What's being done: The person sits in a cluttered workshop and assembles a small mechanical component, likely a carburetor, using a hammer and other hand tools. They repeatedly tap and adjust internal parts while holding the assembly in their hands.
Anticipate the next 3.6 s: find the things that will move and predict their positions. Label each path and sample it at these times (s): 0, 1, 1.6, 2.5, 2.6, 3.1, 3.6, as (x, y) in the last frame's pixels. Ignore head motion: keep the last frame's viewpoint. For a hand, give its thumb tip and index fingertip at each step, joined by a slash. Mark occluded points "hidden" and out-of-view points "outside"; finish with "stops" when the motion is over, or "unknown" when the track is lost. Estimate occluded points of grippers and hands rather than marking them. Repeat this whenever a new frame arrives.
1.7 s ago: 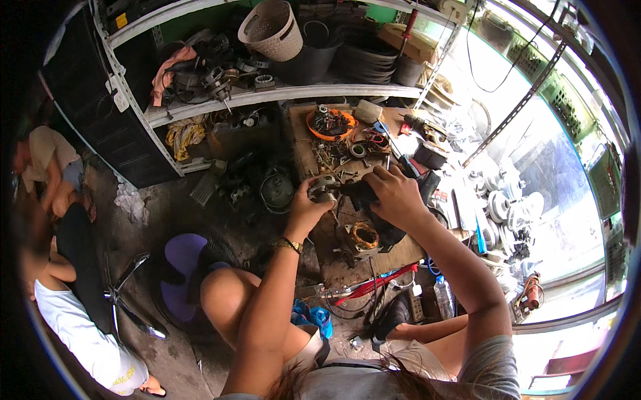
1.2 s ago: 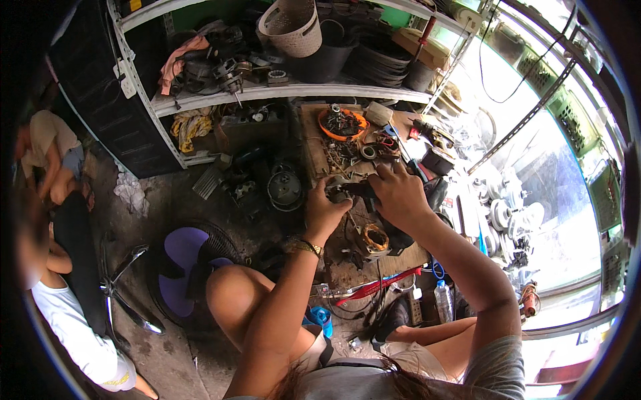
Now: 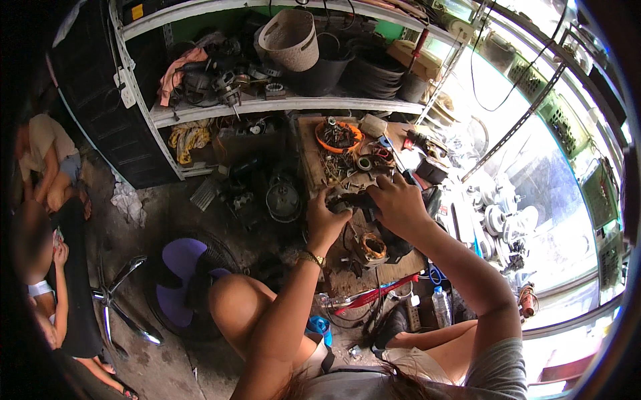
metal rotor with shaft and end housing: (339, 200) (326, 202) (332, 206) stops
motor stator with copper windings: (370, 248) (370, 248) (369, 242) (370, 263) (367, 264) (378, 254) (379, 257)
black cordless drill: (365, 202) (419, 248) stops
left hand: (349, 210)/(334, 188) (326, 212)/(321, 190) (357, 256)/(357, 219) (348, 274)/(356, 254) (347, 276)/(360, 258) (356, 279)/(346, 235) (367, 276)/(357, 233)
right hand: (381, 208)/(375, 194) (420, 266)/(429, 242) (416, 259)/(431, 249) (357, 270)/(369, 226) (356, 275)/(360, 224) (366, 274)/(372, 232) (360, 276)/(376, 233)

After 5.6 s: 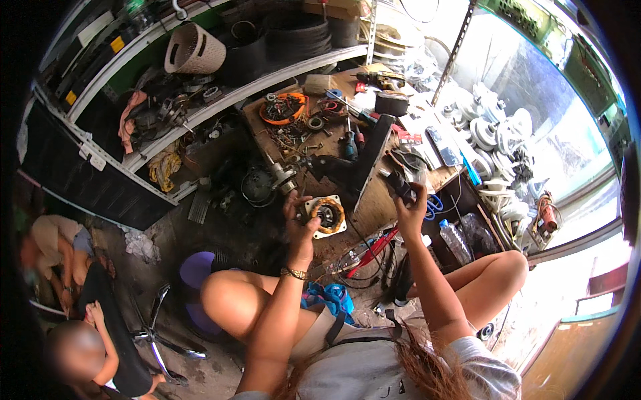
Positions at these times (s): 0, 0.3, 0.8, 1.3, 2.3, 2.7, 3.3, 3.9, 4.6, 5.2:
motor stator with copper windings: (325, 215) (324, 218) (322, 212) (317, 209) (316, 210) (321, 215) (336, 217) (310, 201) (275, 165) (276, 165)
black cordless drill: (401, 187) (380, 217) (350, 216) (346, 216) (347, 217) (377, 204) (312, 160) (392, 176) (305, 215) (300, 215)
left hand: (315, 219)/(305, 197) (319, 225)/(307, 202) (323, 223)/(308, 199) (320, 223)/(304, 199) (320, 222)/(301, 199) (312, 220)/(298, 201) (326, 217)/(305, 203) (289, 195)/(302, 185) (253, 150)/(276, 148) (255, 150)/(278, 148)
right hand: (396, 195)/(409, 185) (384, 229)/(381, 204) (351, 228)/(351, 217) (346, 224)/(347, 213) (342, 225)/(344, 215) (372, 208)/(374, 182) (319, 165)/(321, 144) (393, 183)/(403, 166) (318, 221)/(327, 209) (317, 221)/(323, 208)

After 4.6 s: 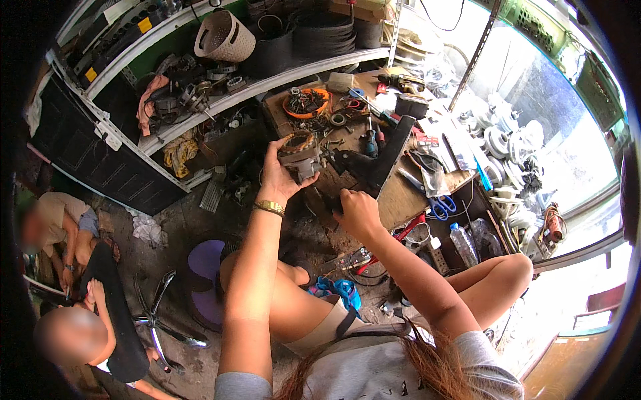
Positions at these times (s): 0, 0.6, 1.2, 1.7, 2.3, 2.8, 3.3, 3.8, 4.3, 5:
metal rotor with shaft and end housing: hidden hidden hidden hidden hidden hidden hidden (305, 168) (307, 156) (466, 191)
motor stator with copper windings: (301, 155) (302, 155) (302, 157) (302, 158) (302, 159) (299, 166) (293, 167) (321, 196) (367, 233) (396, 265)
black cordless drill: (329, 205) (325, 205) (330, 205) (329, 206) (327, 205) (354, 122) (345, 125) stops
black fan stand with purple dial: (382, 161) (382, 161) (382, 161) (382, 161) (382, 161) (382, 161) (382, 161) (382, 161) (393, 173) (423, 231)
left hand: (280, 139)/(303, 139) (283, 138)/(305, 140) (283, 141)/(303, 141) (282, 140)/(302, 142) (281, 140)/(301, 143) (277, 153)/(297, 152) (273, 153)/(294, 150) (305, 193)/(314, 179) (360, 239)/(349, 210) (386, 268)/(387, 231)
right hand: (337, 214)/(347, 203) (335, 214)/(343, 201) (337, 213)/(347, 202) (338, 216)/(347, 205) (336, 213)/(346, 201) (354, 125)/(363, 109) (348, 124)/(361, 108) (301, 176)/(298, 154) (312, 164)/(304, 127) (472, 213)/(478, 158)

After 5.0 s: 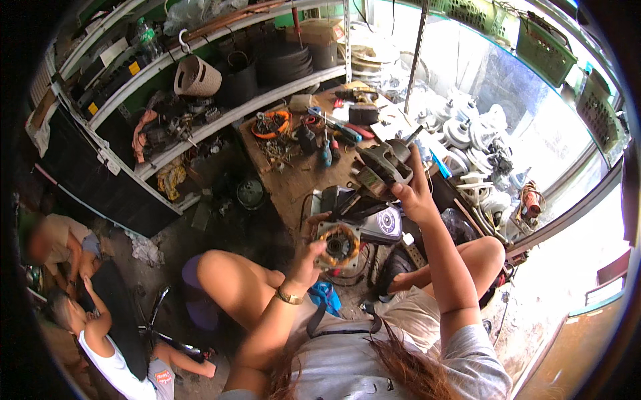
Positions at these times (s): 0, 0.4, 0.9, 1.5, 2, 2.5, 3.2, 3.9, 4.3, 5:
metal rotor with shaft and end housing: (383, 168) (391, 196) (385, 216) (387, 211) (376, 209) (393, 220) (362, 250) (346, 260) (341, 265) (333, 264)
motor stator with copper windings: (338, 245) (337, 265) (333, 236) (332, 281) (374, 294) (341, 256) (328, 272) (319, 271) (320, 272) (323, 268)
black fan stand with purple dial: (369, 217) (377, 250) (377, 257) (375, 259) (373, 250) (380, 268) (394, 254) (395, 257) (392, 257) (399, 256)
left hand: (324, 245)/(329, 216) (329, 262)/(339, 227) (324, 229)/(333, 217) (318, 272)/(363, 247) (372, 300)/(400, 257) (328, 249)/(344, 238) (320, 265)/(326, 252) (319, 265)/(322, 253) (322, 265)/(323, 251) (316, 262)/(322, 250)
right hand: (387, 184)/(403, 141) (395, 210)/(408, 180) (407, 210)/(381, 191) (408, 199)/(376, 202) (394, 201)/(378, 198) (414, 217)/(394, 201) (350, 284)/(374, 228) (340, 293)/(358, 241) (334, 297)/(353, 245) (332, 293)/(348, 239)

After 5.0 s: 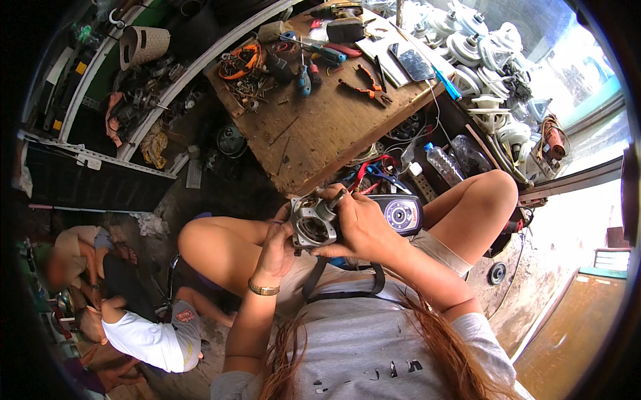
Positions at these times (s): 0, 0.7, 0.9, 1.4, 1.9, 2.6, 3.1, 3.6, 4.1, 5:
metal rotor with shaft and end housing: (314, 221) (281, 191) (307, 192) (355, 195) (356, 190) (322, 218) (332, 201) (334, 190) (346, 197) (341, 202)
motor stator with copper windings: (302, 227) (274, 200) (302, 198) (345, 196) (347, 190) (330, 212) (339, 194) (339, 182) (352, 189) (345, 193)
black fan stand with purple dial: (392, 214) (425, 209) (452, 230) (428, 240) (431, 240) (425, 247) (424, 234) (400, 211) (433, 237) (432, 242)
long red-handled tool: (367, 170) (367, 170) (367, 170) (367, 170) (367, 170) (367, 170) (367, 170) (367, 170) (395, 161) (431, 169)
left hand: (292, 221)/(303, 202) (236, 194)/(295, 162) (303, 207)/(331, 164) (319, 180)/(355, 173) (318, 172)/(343, 163) (297, 215)/(324, 204) (301, 199)/(336, 182) (306, 190)/(335, 165) (316, 198)/(342, 169) (315, 204)/(330, 177)
right hand: (316, 257)/(328, 189) (293, 229)/(303, 157) (317, 226)/(326, 154) (384, 160)/(374, 157) (369, 164)/(353, 181) (396, 172)/(402, 166) (383, 185)/(384, 179) (376, 188)/(387, 190) (389, 163)/(385, 163) (387, 166)/(384, 181)

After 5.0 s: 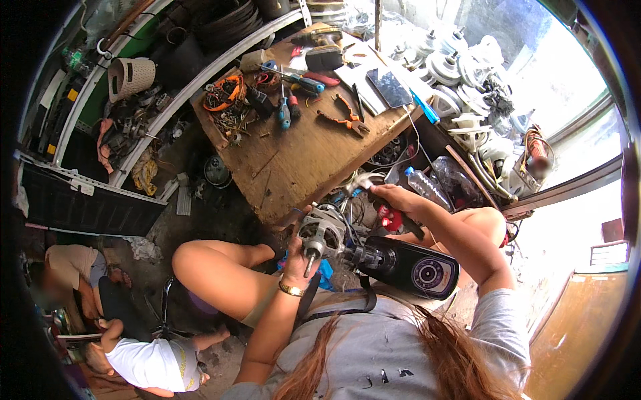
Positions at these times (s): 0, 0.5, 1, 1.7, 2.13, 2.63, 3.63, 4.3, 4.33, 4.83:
metal rotor with shaft and end housing: (320, 234) (321, 236) (320, 238) (328, 238) (323, 243) (321, 243) (335, 230) (329, 230) (326, 230) (317, 236)
motor stator with copper windings: (324, 226) (324, 229) (323, 234) (329, 241) (322, 246) (319, 246) (327, 229) (328, 233) (324, 233) (317, 238)
black fan stand with purple dial: (411, 268) (410, 269) (409, 271) (401, 276) (405, 278) (400, 280) (398, 285) (404, 271) (406, 272) (398, 267)
claw hammer: (369, 186) (384, 146) (413, 73) hidden hidden hidden hidden hidden hidden hidden
long red-handled tool: (390, 216) (394, 190) (411, 145) (371, 218) hidden hidden hidden hidden hidden (346, 210)
left hand: (295, 238)/(310, 210) (296, 236)/(311, 215) (299, 234)/(313, 216) (304, 229)/(321, 218) (299, 220)/(326, 213) (296, 224)/(320, 216) (294, 225)/(317, 208) (300, 227)/(322, 213) (298, 228)/(320, 215) (291, 235)/(314, 225)
right hand: (366, 195)/(364, 210) (384, 154)/(379, 158) (417, 95)/(418, 87) (365, 201)/(365, 193) (337, 249)/(316, 226) (335, 241)/(327, 233) (342, 261)/(348, 198) (357, 196)/(354, 168) (362, 179)/(359, 159) (348, 210)/(353, 205)

